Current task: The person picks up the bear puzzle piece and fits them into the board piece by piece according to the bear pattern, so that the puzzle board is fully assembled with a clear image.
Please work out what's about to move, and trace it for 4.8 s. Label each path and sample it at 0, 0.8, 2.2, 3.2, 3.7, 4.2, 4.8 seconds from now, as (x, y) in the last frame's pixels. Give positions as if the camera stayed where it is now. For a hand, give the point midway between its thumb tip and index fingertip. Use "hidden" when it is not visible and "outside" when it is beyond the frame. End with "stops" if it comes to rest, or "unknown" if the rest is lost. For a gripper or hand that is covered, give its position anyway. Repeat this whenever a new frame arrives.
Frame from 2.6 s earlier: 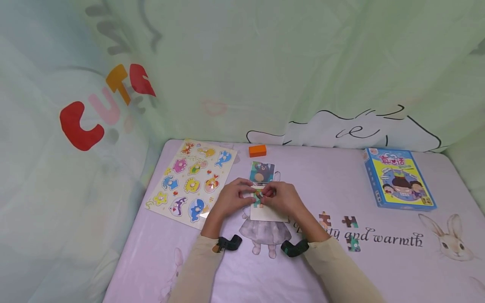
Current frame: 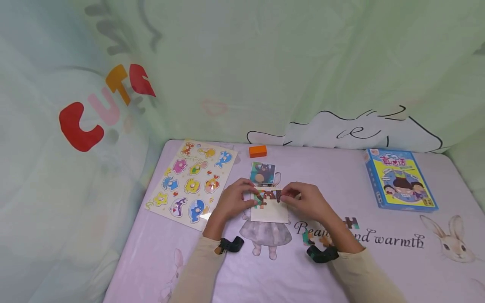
brown bear-body jigsaw piece: (326, 220) (326, 220) (320, 221) (285, 207) (273, 205) (267, 204) (266, 204)
right hand: (292, 197) (331, 211) (330, 214) (296, 199) (285, 198) stops

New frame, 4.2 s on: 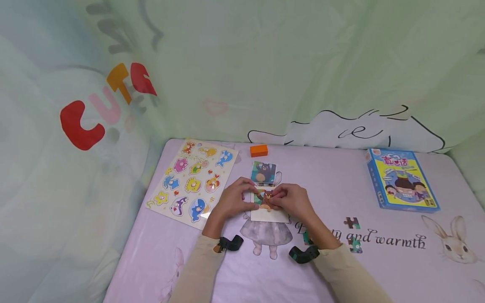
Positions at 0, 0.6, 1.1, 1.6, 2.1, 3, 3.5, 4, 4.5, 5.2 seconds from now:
right hand: (282, 197) (283, 197) (285, 197) (285, 198) (284, 201) (283, 197) (284, 198) (305, 198) (341, 207) (356, 220)

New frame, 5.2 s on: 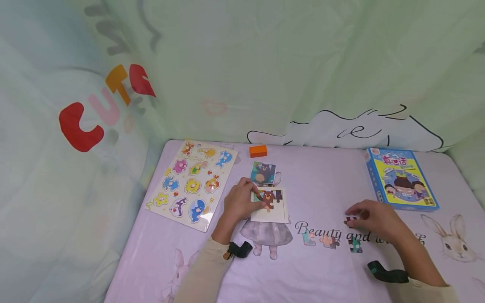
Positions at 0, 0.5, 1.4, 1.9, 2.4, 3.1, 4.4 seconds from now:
dark brown and green jigsaw edge piece: (351, 221) (349, 221) (309, 209) (291, 203) (282, 203) stops
right hand: (356, 219) (356, 221) (322, 206) (307, 200) (297, 198) (292, 200) (294, 202)

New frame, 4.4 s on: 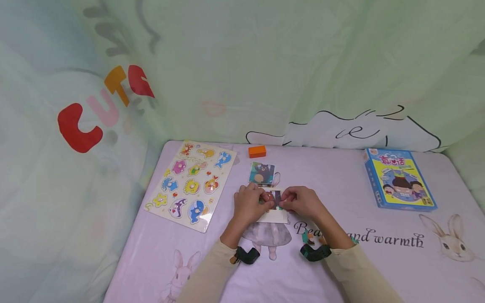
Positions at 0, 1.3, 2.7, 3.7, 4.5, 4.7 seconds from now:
left hand: (280, 202) (280, 204) (269, 199) stops
right hand: (293, 202) (290, 200) (293, 203) (314, 217) (318, 233) (318, 232)

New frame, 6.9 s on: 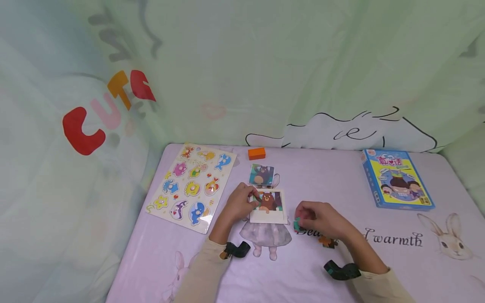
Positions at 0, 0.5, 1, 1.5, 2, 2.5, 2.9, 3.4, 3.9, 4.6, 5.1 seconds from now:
teal and orange jigsaw corner piece: (299, 225) (288, 220) (280, 213) (270, 210) (261, 212) stops
right hand: (308, 220) (298, 215) (289, 208) (281, 205) (273, 208) (271, 209) stops

